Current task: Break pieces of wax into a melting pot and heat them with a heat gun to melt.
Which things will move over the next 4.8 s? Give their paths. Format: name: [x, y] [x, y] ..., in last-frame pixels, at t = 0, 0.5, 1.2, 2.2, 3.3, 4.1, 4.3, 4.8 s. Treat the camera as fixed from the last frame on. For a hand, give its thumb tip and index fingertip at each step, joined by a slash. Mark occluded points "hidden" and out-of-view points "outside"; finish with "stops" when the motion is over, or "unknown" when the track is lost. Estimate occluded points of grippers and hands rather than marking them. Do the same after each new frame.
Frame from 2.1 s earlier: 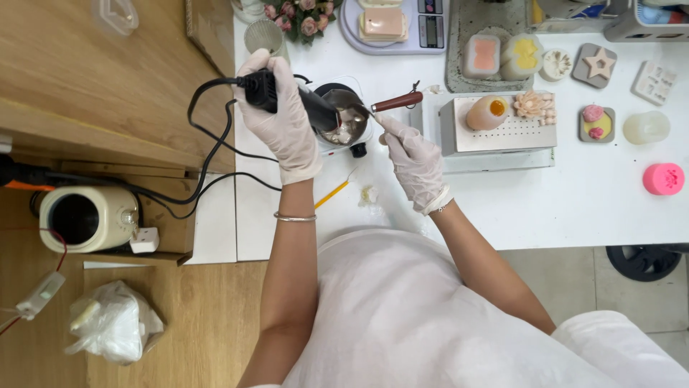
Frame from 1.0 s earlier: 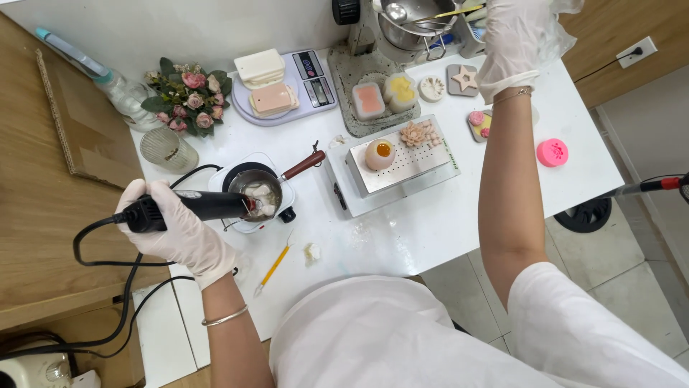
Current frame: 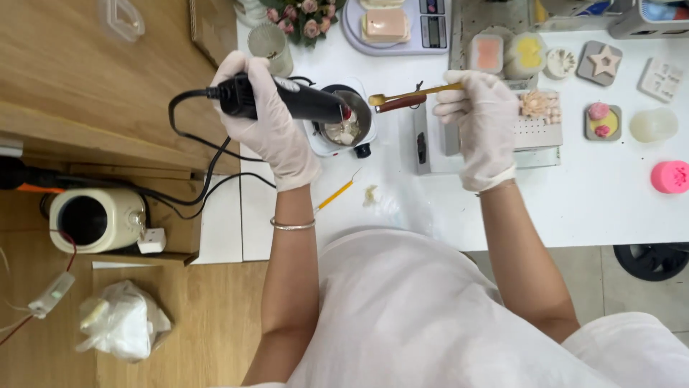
black heat gun: [286, 100] [286, 115] [288, 114] [291, 112] [289, 116] [283, 125] [285, 112] [305, 113]
long gold spoon: [416, 93] [383, 115] [378, 115] [378, 114] [406, 165] [385, 201] stops
left hand: [260, 63]/[243, 61] [264, 69]/[250, 66] [261, 71]/[245, 68] [259, 68]/[243, 65] [249, 74]/[237, 67] [234, 79]/[236, 84] [246, 71]/[237, 69] [281, 67]/[266, 64]
right hand: [471, 73]/[455, 77] [407, 100]/[390, 106] [416, 100]/[400, 104] [415, 100]/[398, 104] [452, 162]/[436, 160] [395, 207]/[389, 197] [392, 210]/[385, 199] [390, 208]/[383, 198]

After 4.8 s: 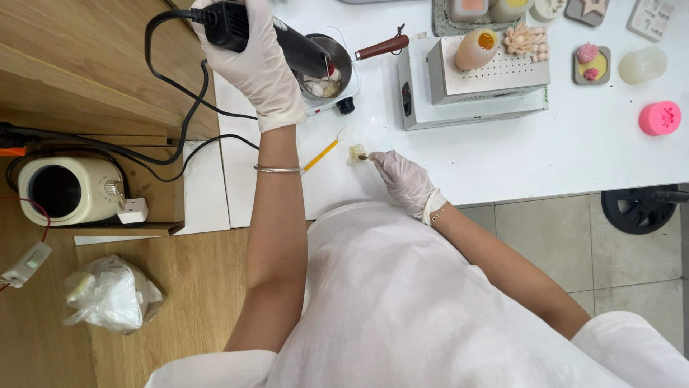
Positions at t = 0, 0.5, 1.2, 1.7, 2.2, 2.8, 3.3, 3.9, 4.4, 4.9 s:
black heat gun: [274, 43] [219, 105] [242, 201] [246, 194] [249, 200] stops
long gold spoon: [372, 158] [375, 156] [398, 155] [404, 154] [410, 152] [427, 134] [427, 128] [410, 118] [426, 126] [412, 137]
stained crumpled tissue: [356, 154] [356, 154] [356, 154] [356, 154] [367, 149] [391, 148] [395, 142] [363, 96] [326, 80] [406, 107]
left hand: [251, 1]/outside [191, 51]/[178, 48] [282, 161]/[256, 154] [265, 162]/[235, 144] [369, 161]/[364, 134] [382, 145]/[392, 137] [389, 150]/[393, 141] [366, 96]/[365, 86] [341, 86]/[347, 76] [406, 104]/[419, 105]
right hand: [379, 166]/[372, 156] [384, 164]/[379, 156] [425, 154]/[414, 153] [442, 149]/[428, 150] [449, 146]/[436, 148] [474, 95]/[456, 108] [474, 99]/[459, 107] [489, 135]/[473, 132] [432, 162]/[420, 179] [416, 162]/[406, 177]

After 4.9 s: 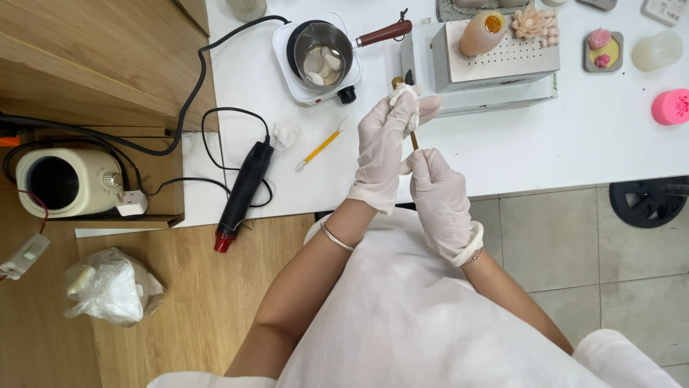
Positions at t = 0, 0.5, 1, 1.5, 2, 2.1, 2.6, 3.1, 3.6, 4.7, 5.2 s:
long gold spoon: [411, 129] [427, 152] [411, 130] [369, 74] [366, 72] [364, 69] [354, 77] [341, 59] [354, 59] [361, 39] [356, 62]
small steel pot with wooden handle: [323, 55] [323, 55] [323, 55] [323, 55] [341, 41] outside outside [304, 24] outside [308, 4] [309, 5]
stained crumpled tissue: [405, 99] [370, 110] [351, 138] [348, 121] [348, 121] [348, 121] [348, 121] [348, 121] [348, 121] hidden hidden
left hand: [405, 97]/[418, 97] [372, 108]/[381, 112] [348, 145]/[341, 130] [435, 132]/[430, 110] [397, 97]/[406, 80] [395, 76]/[417, 57] [413, 85]/[406, 62] [384, 117]/[386, 116] [367, 119]/[371, 117] [351, 110]/[354, 113] [350, 110]/[352, 117]
right hand: [415, 155]/[405, 170] [452, 175]/[445, 198] [432, 150]/[419, 158] [374, 69]/[382, 70] [376, 72]/[381, 70] [379, 70]/[383, 70] [379, 89]/[380, 92] [357, 71]/[368, 78] [370, 71]/[373, 72] [379, 52]/[383, 61] [370, 70]/[375, 77]

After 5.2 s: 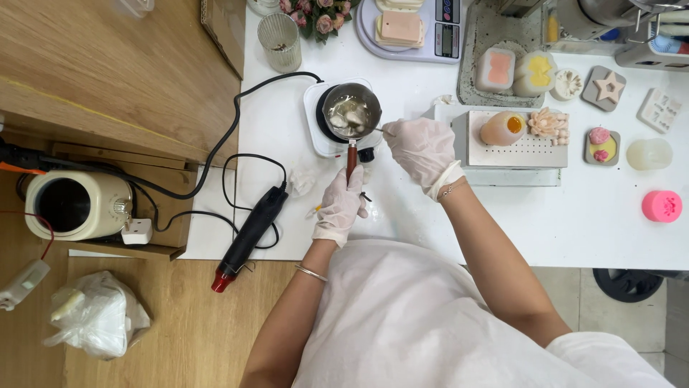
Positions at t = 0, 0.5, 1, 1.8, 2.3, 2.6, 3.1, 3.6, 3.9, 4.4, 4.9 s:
long gold spoon: [372, 127] [368, 129] [371, 123] [365, 120] [360, 98] [366, 115] [369, 112] [380, 113] [374, 117] [366, 111] [378, 116]
right hand: [386, 137]/[390, 142] [378, 136]/[380, 136] [413, 137]/[407, 140] [411, 130]/[398, 133] [362, 89]/[354, 96] [371, 116]/[365, 114] [370, 121]/[364, 118] [381, 118]/[376, 116] [378, 119]/[371, 118] [372, 119]/[367, 113] [384, 117]/[376, 117]

